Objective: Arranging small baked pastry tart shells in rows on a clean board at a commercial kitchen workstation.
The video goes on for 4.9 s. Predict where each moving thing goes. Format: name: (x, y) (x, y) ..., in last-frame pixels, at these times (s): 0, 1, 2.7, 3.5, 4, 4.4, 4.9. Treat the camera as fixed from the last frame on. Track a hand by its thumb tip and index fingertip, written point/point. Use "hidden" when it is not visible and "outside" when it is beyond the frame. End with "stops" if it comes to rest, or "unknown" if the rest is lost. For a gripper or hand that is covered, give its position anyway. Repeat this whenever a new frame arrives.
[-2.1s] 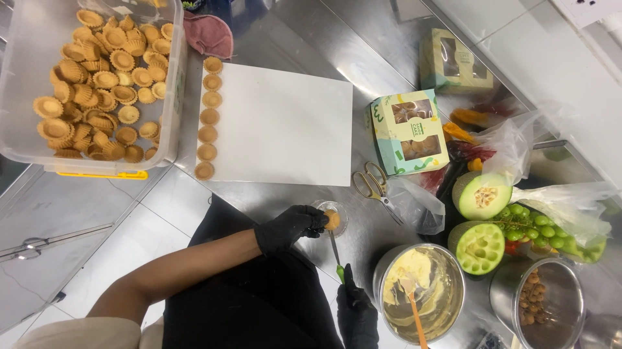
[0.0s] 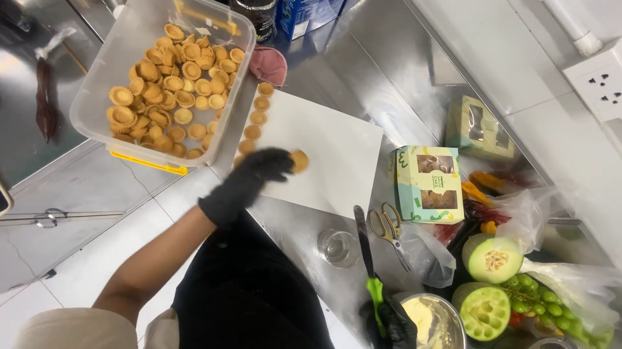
green-handled palette knife: (370, 271) (350, 249) hidden (352, 237) (357, 226) (360, 231) hidden
small tart shell: (298, 161) (301, 199) (271, 189) stops
small tart shell: (196, 131) (196, 131) (269, 122) (320, 178) (316, 184) (290, 190) (290, 193)
left hand: (278, 165)/(285, 155) (296, 212)/(297, 204) (255, 135)/(258, 126) (308, 185)/(316, 182) (304, 190)/(308, 189) (276, 181)/(271, 190) (283, 181)/(284, 167)
right hand: (383, 306)/(379, 288) (359, 282)/(357, 262) unknown

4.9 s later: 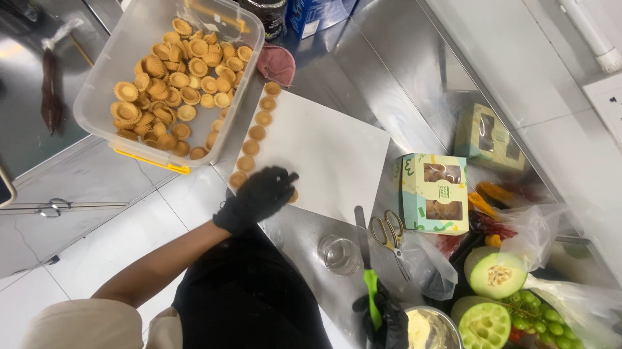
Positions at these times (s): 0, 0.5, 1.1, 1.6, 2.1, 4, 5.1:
green-handled palette knife: hidden hidden (360, 288) (367, 306) (361, 287) (385, 280) (368, 258)
small tart shell: (181, 131) (236, 127) (288, 124) (359, 242) (359, 238) (309, 200) (309, 200)
small tart shell: hidden hidden hidden hidden hidden (228, 102) (349, 192)
left hand: (286, 187)/(288, 173) (194, 126)/(192, 127) (273, 136)/(274, 129) (344, 242)/(348, 243) (342, 243)/(349, 240) (226, 122)/(225, 119) (334, 200)/(342, 196)

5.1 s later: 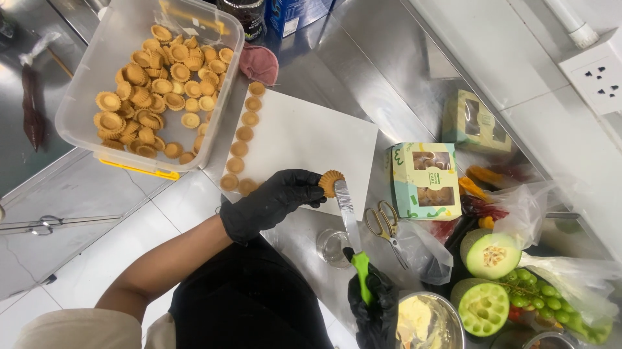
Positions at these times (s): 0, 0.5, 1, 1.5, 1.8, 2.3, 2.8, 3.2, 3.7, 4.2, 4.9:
green-handled palette knife: (357, 246) (382, 269) (371, 282) (362, 291) (355, 276) (347, 271) (353, 277) (381, 266) (365, 255) (383, 260) (389, 266)
small tart shell: (331, 183) (333, 180) (317, 200) stops
small tart shell: hidden hidden hidden hidden hidden hidden hidden (310, 174) (348, 191) (355, 196) (334, 201)
left hand: (316, 193)/(324, 188) (323, 192)/(325, 185) (307, 210)/(309, 207) (235, 117)/(239, 104) (176, 159)/(167, 148) (179, 142)/(189, 132) (186, 141)/(186, 136) (299, 181)/(313, 157) (339, 202)/(351, 184) (346, 202)/(354, 189) (328, 213)/(330, 207)
right hand: (374, 279)/(356, 261) (391, 294)/(365, 272) unknown

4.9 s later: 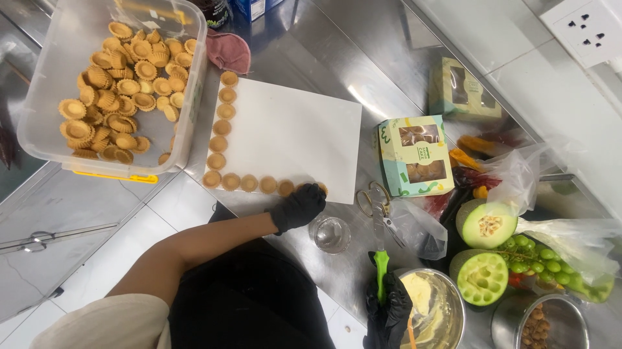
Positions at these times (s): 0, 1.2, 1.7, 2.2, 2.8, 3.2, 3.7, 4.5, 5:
green-handled palette knife: (380, 251) hidden hidden (366, 243) (341, 229) (374, 233) (385, 251) (346, 266) (363, 287)
small tart shell: hidden hidden hidden (273, 131) (326, 167) (339, 181) (339, 193) (328, 193) (328, 193)
left hand: (315, 203)/(317, 197) (308, 178)/(316, 157) (126, 137)/(125, 130) (253, 143)/(259, 133) (313, 177)/(322, 173) (326, 187)/(334, 184) (330, 199)/(332, 195) (292, 164)/(295, 147) (142, 142)/(141, 139)

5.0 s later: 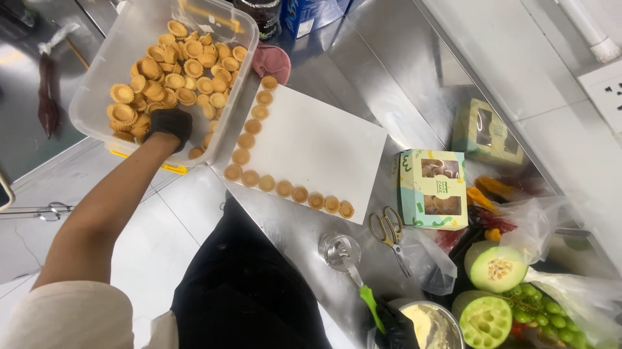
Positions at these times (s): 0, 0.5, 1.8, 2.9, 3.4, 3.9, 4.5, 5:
green-handled palette knife: (370, 311) (386, 337) (345, 300) hidden hidden hidden (364, 292) (361, 310)
small tart shell: hidden (336, 214) (373, 223) (364, 215) stops
small tart shell: hidden hidden hidden hidden hidden (248, 100) (337, 231) (349, 250)
left hand: (181, 136)/(180, 133) (330, 212)/(331, 211) (373, 231)/(374, 224) (290, 120)/(298, 110) (190, 107)/(190, 104) (241, 100)/(248, 100) (328, 236)/(336, 234) (344, 248)/(349, 250)

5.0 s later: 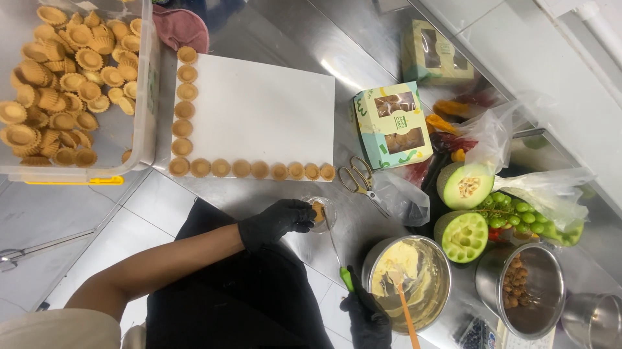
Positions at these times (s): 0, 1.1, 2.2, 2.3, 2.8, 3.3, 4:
green-handled palette knife: (340, 266) (335, 253) (329, 245) (328, 244) (348, 259) (331, 262) (337, 257)
small tart shell: (318, 212) (206, 143) (204, 149) stops
small tart shell: hidden hidden hidden hidden (286, 189) (318, 209) (266, 167)
left hand: (308, 214)/(314, 214) (203, 150)/(204, 148) (89, 128)/(79, 127) (85, 121)/(79, 122) (272, 193)/(280, 192) (310, 213)/(315, 213) (260, 177)/(260, 173)
right hand: (352, 302)/(354, 284) (353, 277)/(350, 264) unknown

